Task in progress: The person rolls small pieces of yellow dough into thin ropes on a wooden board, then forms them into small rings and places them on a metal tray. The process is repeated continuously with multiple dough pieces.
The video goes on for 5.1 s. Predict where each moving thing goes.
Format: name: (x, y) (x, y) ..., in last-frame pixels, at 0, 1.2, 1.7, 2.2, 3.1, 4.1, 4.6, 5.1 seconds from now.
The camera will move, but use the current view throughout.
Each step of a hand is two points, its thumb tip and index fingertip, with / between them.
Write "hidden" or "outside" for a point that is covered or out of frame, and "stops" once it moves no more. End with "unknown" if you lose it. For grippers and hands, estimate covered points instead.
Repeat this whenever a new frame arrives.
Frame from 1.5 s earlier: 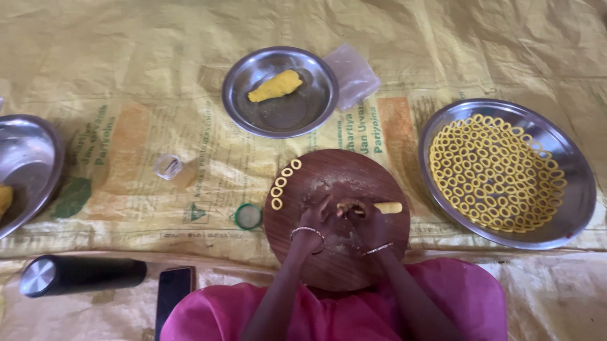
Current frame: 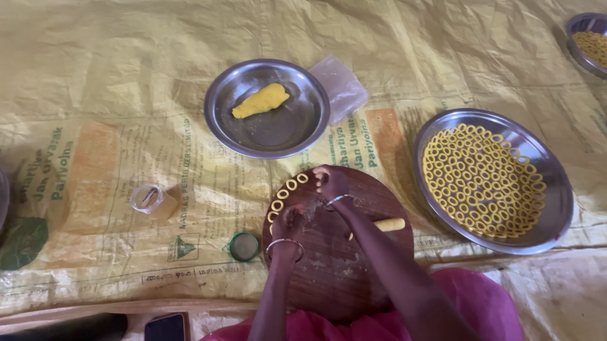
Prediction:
small yellow dough log: (386, 225) (366, 238) (357, 212) (358, 224) (349, 263) (397, 252) stops
left hand: (301, 212)/(300, 206) (304, 212)/(304, 205) (307, 212)/(306, 206) (311, 210)/(310, 204) (310, 208)/(308, 202) (365, 238)/(328, 198) (398, 265)/(367, 228) (361, 227)/(329, 201)
right hand: (320, 177)/(314, 170) (350, 243)/(362, 218) (334, 196)/(350, 168) (327, 220)/(332, 194) (360, 262)/(353, 235) (414, 216)/(359, 203) (401, 218)/(358, 204) (375, 230)/(341, 225)

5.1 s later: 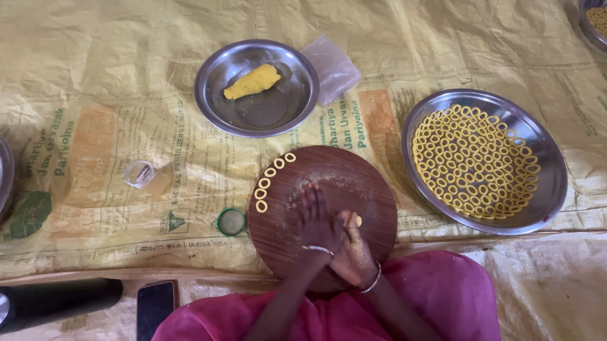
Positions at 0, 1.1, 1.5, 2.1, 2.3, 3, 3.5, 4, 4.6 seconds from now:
left hand: (344, 213)/(315, 186) (346, 218)/(318, 191) (377, 251)/(351, 219) (369, 240)/(349, 211) (354, 225)/(334, 198) (331, 208)/(314, 187) (349, 228)/(329, 204) (332, 212)/(325, 200) (318, 203)/(328, 195)
right hand: (356, 214)/(325, 210) (347, 225)/(320, 221) (371, 208)/(342, 193) (373, 205)/(340, 190) (363, 215)/(332, 206) (348, 222)/(316, 215) (356, 213)/(330, 202) (322, 231)/(323, 234) (337, 210)/(348, 192)

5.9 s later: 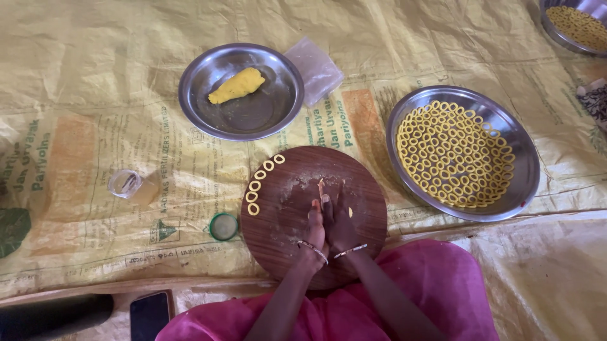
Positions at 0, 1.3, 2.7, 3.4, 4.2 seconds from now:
right hand: (323, 198)/(327, 185) (327, 212)/(322, 205) (349, 209)/(317, 202) (343, 209)/(317, 201) (350, 201)/(338, 189)

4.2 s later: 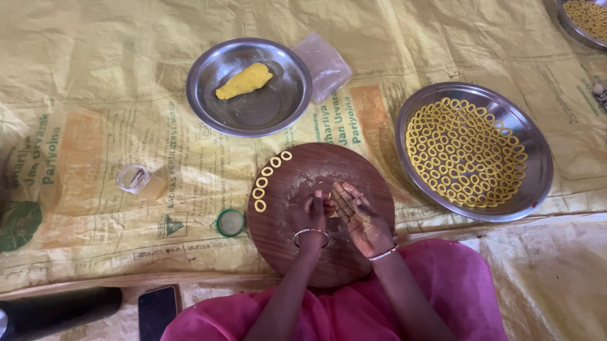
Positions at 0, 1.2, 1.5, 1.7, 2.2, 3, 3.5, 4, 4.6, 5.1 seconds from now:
left hand: (321, 192)/(328, 195) (324, 198)/(320, 201) (331, 201)/(331, 198) (318, 201)/(323, 199) (316, 197)/(325, 205) (321, 203)/(325, 203) (320, 195)/(327, 207) (324, 201)/(329, 205) (323, 204)/(328, 202) (325, 199)/(331, 198)
right hand: (358, 200)/(346, 187) (339, 209)/(335, 186) (338, 203)/(339, 183) (325, 213)/(330, 189) (345, 208)/(334, 195) (345, 209)/(342, 192) (350, 209)/(349, 189) (335, 213)/(350, 185) (351, 201)/(341, 188) (345, 200)/(344, 198)

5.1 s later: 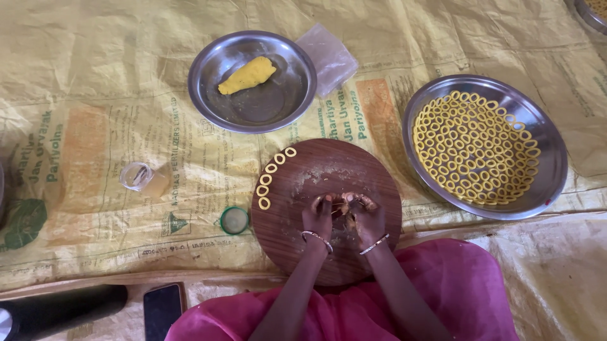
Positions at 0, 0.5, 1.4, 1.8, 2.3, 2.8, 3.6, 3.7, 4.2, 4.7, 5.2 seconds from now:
left hand: (329, 196)/(335, 195) (322, 194)/(331, 195) (319, 195)/(326, 191) (324, 194)/(328, 188) (332, 197)/(343, 192) (360, 207)/(356, 191) (346, 198)/(348, 206) (343, 195)/(349, 210) (359, 202)/(348, 204) (348, 202)/(350, 202) (360, 206)/(354, 203)
right hand: (349, 198)/(348, 195) (339, 206)/(341, 196) (341, 212)/(347, 188) (346, 200)/(338, 187) (348, 185)/(346, 172) (377, 173)/(350, 169) (361, 183)/(339, 169) (367, 179)/(339, 168) (361, 186)/(350, 161) (369, 176)/(342, 164) (367, 174)/(348, 156)

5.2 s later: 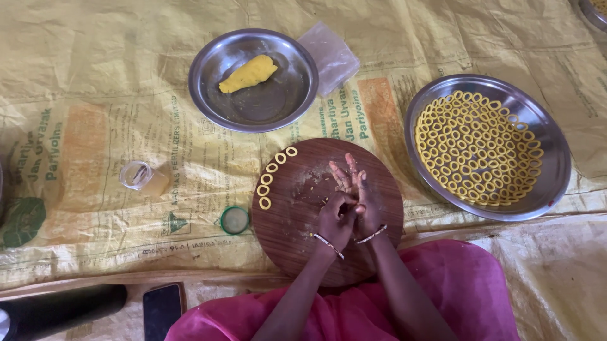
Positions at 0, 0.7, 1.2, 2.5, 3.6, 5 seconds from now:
left hand: (361, 207)/(355, 203) (350, 195)/(348, 195) (332, 193)/(333, 192) (337, 196)/(338, 194) (345, 212)/(335, 195) (349, 216)/(331, 181)
right hand: (369, 175)/(350, 156) (382, 174)/(347, 161) (362, 182)/(359, 177) (343, 195)/(344, 179) (361, 197)/(347, 189) (371, 191)/(354, 171)

